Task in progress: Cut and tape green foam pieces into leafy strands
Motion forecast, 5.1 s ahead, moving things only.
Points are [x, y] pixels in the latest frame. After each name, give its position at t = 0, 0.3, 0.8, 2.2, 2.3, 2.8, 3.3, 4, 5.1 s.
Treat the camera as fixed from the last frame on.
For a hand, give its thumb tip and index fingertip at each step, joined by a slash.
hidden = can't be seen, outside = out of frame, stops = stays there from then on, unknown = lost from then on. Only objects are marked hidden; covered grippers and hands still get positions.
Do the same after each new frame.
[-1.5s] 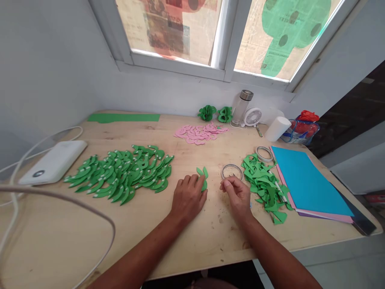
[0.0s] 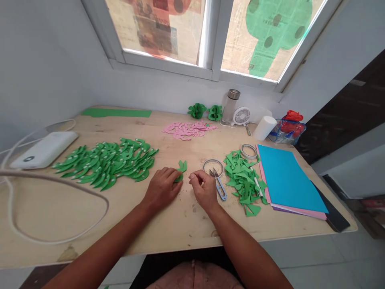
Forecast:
thin white tape roll: [249, 151] [249, 151] [248, 149] [229, 163] [222, 167] [206, 173] [207, 171] [207, 170] [214, 181]
left hand: [181, 180]/[182, 178] [181, 181]/[184, 178] [176, 178]/[179, 176] [168, 173]/[172, 170] [169, 173]/[172, 170] [185, 179]/[189, 169] [193, 190]/[192, 188] [192, 189]/[189, 193] [188, 200]/[181, 208]
right hand: [192, 175]/[188, 181] [191, 175]/[188, 181] [246, 149]/[241, 151] [239, 166]/[237, 164] [233, 170]/[231, 168] [216, 172]/[213, 170] [216, 173]/[214, 170] [215, 171]/[214, 169] [212, 177]/[213, 175]

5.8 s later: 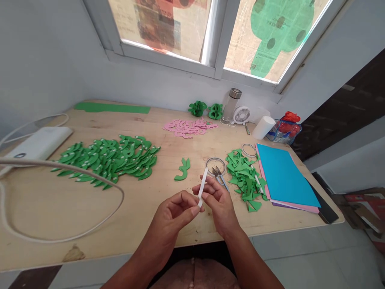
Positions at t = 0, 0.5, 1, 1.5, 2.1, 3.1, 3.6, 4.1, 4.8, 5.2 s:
thin white tape roll: [203, 185] [205, 187] [194, 195] [193, 200] [193, 216] [186, 215] [182, 208] stops
blue-handled thread snips: [220, 178] [220, 178] [220, 178] [220, 178] [220, 178] [222, 180] [220, 179] [214, 196] [212, 195] [211, 194]
left hand: [200, 207]/[196, 215] [202, 211]/[198, 226] [172, 229]/[183, 219] unknown
right hand: [201, 191]/[201, 177] [200, 199]/[202, 178] [196, 200]/[194, 186] [197, 199]/[194, 194] [195, 202]/[191, 192] [220, 183]/[217, 177] [221, 183]/[219, 174] [214, 191]/[207, 190] [212, 189]/[202, 192] [211, 189]/[202, 192]

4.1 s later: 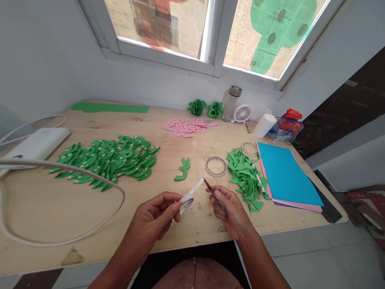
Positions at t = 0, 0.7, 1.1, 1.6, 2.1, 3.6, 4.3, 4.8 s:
right hand: [215, 192]/[208, 191] [213, 189]/[203, 192] [212, 190]/[203, 192] [212, 192]/[204, 192] [213, 191]/[204, 190] [208, 194]/[200, 191] [207, 196]/[200, 192] [205, 199]/[200, 192]

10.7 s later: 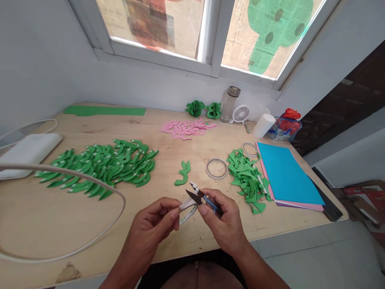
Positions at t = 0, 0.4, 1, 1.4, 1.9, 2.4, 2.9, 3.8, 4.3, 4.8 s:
thin white tape roll: [185, 213] [185, 213] [186, 214] [189, 213] [190, 212] [212, 159] [215, 148] stops
blue-handled thread snips: [205, 200] [205, 201] [208, 200] [211, 200] [219, 196] [246, 194] [246, 194] [207, 195] [200, 198] [200, 200]
left hand: [181, 208]/[181, 211] [181, 209]/[182, 211] [182, 209]/[181, 211] [186, 207]/[185, 209] [189, 204]/[187, 205] [217, 158]/[218, 157] [224, 154]/[226, 147] [180, 176]/[181, 176] [187, 181]/[187, 186] [189, 186]/[187, 191]
right hand: [198, 209]/[195, 197] [200, 209]/[195, 198] [202, 206]/[198, 195] [206, 205]/[203, 193] [215, 200]/[214, 189] [241, 196]/[242, 186] [243, 197]/[243, 188] [204, 198]/[202, 189] [196, 204]/[194, 193] [196, 205]/[194, 195]

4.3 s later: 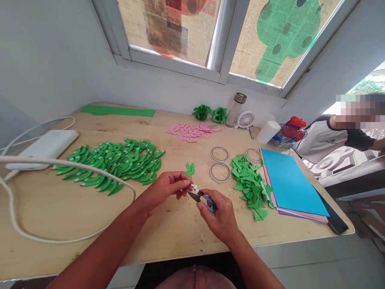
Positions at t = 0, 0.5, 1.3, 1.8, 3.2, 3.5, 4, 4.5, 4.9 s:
blue-handled thread snips: [203, 200] [204, 202] [208, 206] [210, 205] [208, 172] [206, 171] stops
green foam leaf sprig: [190, 171] [190, 171] [190, 171] [190, 171] [196, 181] [195, 181] [193, 179] stops
left hand: [192, 182]/[192, 188] [194, 187]/[192, 192] [185, 177]/[190, 164] [185, 177]/[192, 162] [199, 178]/[193, 157] [198, 178]/[192, 157] [198, 176]/[192, 157] [195, 172]/[187, 154] [193, 171]/[186, 154]
right hand: [200, 205]/[198, 195] [200, 207]/[198, 197] [204, 212]/[203, 203] [207, 210]/[206, 202] [200, 173]/[201, 176] [199, 173]/[200, 176] [197, 171]/[198, 174] [195, 174]/[196, 177] [194, 174]/[196, 177]

